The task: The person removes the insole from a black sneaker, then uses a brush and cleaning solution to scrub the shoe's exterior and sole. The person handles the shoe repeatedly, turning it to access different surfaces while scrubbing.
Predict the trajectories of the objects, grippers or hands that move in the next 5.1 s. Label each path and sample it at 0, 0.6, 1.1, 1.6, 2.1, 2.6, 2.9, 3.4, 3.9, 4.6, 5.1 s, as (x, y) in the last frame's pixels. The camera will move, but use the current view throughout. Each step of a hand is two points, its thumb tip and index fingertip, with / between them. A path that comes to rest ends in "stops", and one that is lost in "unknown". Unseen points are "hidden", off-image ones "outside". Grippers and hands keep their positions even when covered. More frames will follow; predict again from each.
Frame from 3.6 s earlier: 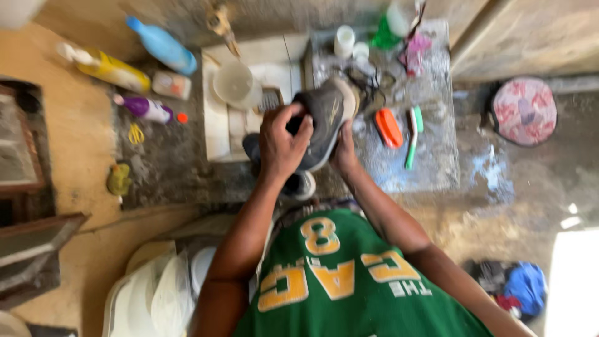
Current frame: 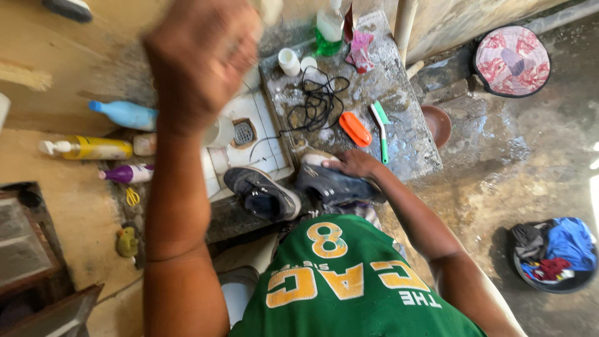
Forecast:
black sneaker with white and tan sole: (339, 183) (305, 188) stops
small white paper scrap: hidden (324, 132) (310, 150) (303, 161) (303, 166) (297, 171) (292, 173) (300, 174) (279, 175) (295, 179) (292, 180)
right hand: (326, 165)/(333, 162) (329, 139)/(330, 137) (320, 150)/(322, 152) (310, 165)/(313, 168) (310, 168)/(312, 172) (310, 166)/(307, 170) (309, 170)/(307, 167) (310, 173)/(312, 174) (312, 169)/(312, 172) (307, 180)/(310, 180) (303, 183)/(306, 181)

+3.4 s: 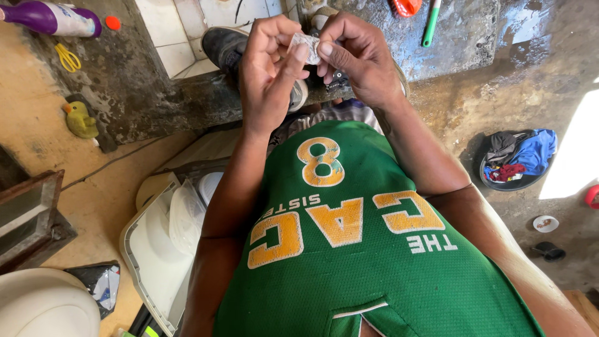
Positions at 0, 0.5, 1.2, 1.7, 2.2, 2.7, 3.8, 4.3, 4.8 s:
small white paper scrap: (305, 48) (268, 48) (297, 58) (290, 59) (301, 57) (293, 59) (291, 64) (303, 71) (307, 79)
left hand: (296, 49)/(293, 30) (267, 46)/(258, 34) (285, 55)/(276, 38) (288, 59)/(281, 49) (292, 57)/(286, 53) (289, 57)/(283, 51) (303, 71)/(289, 58) (316, 84)/(302, 53) (315, 92)/(301, 57)
right hand: (322, 48)/(324, 51) (328, 41)/(326, 47) (317, 61)/(320, 61) (308, 66)/(313, 64) (316, 65)/(321, 66) (313, 58)/(311, 53) (310, 68)/(314, 64) (313, 63)/(318, 69) (308, 69)/(317, 74)

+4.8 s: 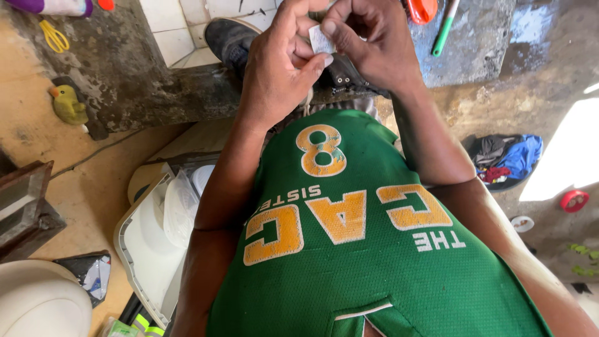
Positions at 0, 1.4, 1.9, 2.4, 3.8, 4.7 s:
black sneaker with white and tan sole: (236, 47) (241, 70) (242, 69) (226, 76) (227, 45) (207, 28)
left hand: (329, 56)/(317, 7) (252, 92)/(225, 72) (221, 73)/(207, 62) (210, 85)/(198, 76) (230, 58)/(233, 41) (217, 45)/(220, 29)
right hand: (323, 26)/(332, 35) outside unknown

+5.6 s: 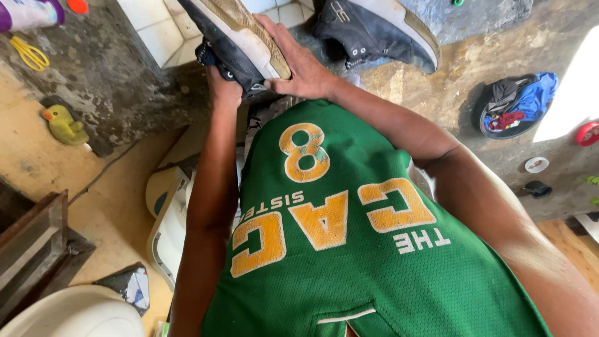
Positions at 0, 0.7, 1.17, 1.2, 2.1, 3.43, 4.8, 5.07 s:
black sneaker with white and tan sole: (239, 39) (253, 41) (243, 29) (242, 29) (236, 32) (219, 35) (245, 6) (237, 3)
left hand: (243, 50)/(225, 28) (241, 35)/(243, 25) (245, 31)/(226, 16) (246, 33)/(225, 17) (229, 33)/(235, 22) (223, 50)/(230, 38) (244, 35)/(244, 12) (235, 19)/(236, 1)
right hand: (269, 87)/(259, 15) (279, 79)/(278, 9) (275, 66)/outside (275, 66)/outside (268, 65)/outside (263, 64)/(248, 10) outside outside

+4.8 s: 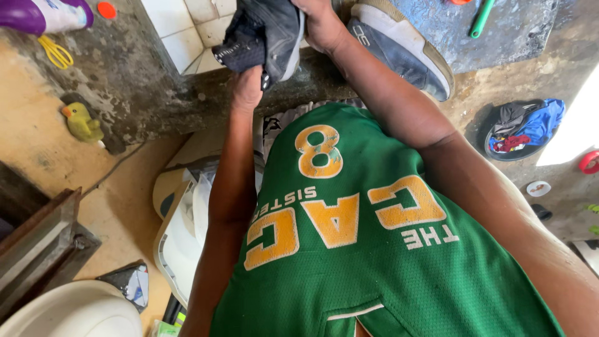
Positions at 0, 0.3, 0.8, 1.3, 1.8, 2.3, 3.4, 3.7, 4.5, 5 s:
black sneaker with white and tan sole: (271, 33) (264, 27) (265, 34) (264, 43) (259, 55) (255, 60) (233, 49) (247, 29) (258, 22) (261, 35)
left hand: (266, 57)/(268, 36) (260, 43)/(262, 25) (275, 59)/(272, 38) (265, 54)/(263, 40) (245, 40)/(249, 32) (241, 50)/(251, 42) (235, 52)/(252, 41) (253, 39)/(257, 31) (257, 35)/(258, 24) (254, 37)/(263, 36)
right hand: outside outside outside outside (261, 39)/(254, 37) (257, 42)/(255, 47) (263, 65)/(257, 44) (270, 54)/(264, 45) (290, 7)/outside (271, 14)/outside

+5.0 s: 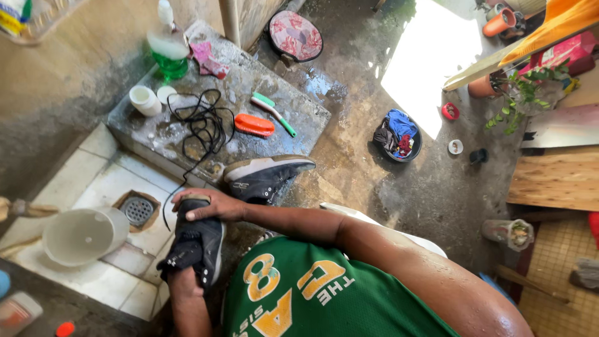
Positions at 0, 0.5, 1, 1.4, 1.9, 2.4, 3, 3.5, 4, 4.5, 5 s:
black sneaker with white and tan sole: (264, 177) (264, 177) (264, 177) (264, 177) (264, 177) (264, 177) (275, 171) (240, 190) (209, 234) (222, 228) (229, 216)
black sneaker with white and tan sole: (197, 242) (197, 244) (198, 244) (194, 243) (168, 239) (158, 245) stops
black insole: hidden hidden hidden (171, 278) outside outside stops
left hand: (191, 243)/(196, 238) (193, 244)/(199, 239) (197, 252)/(199, 248) (173, 288)/(164, 291) outside (172, 282)/(162, 282) (264, 193)/(235, 153) (231, 227)/(237, 223) (225, 264)/(219, 278) (245, 250)/(239, 246) (246, 229)/(245, 229)
right hand: (189, 218)/(173, 202) (189, 221)/(176, 207) (195, 213)/(183, 203) (187, 201)/(182, 198) (173, 214)/(175, 194) (234, 204)/(231, 197) (306, 171)/(305, 152) (285, 143)/(254, 151) (222, 219)/(214, 236) (234, 211)/(235, 229) (239, 197)/(240, 216)

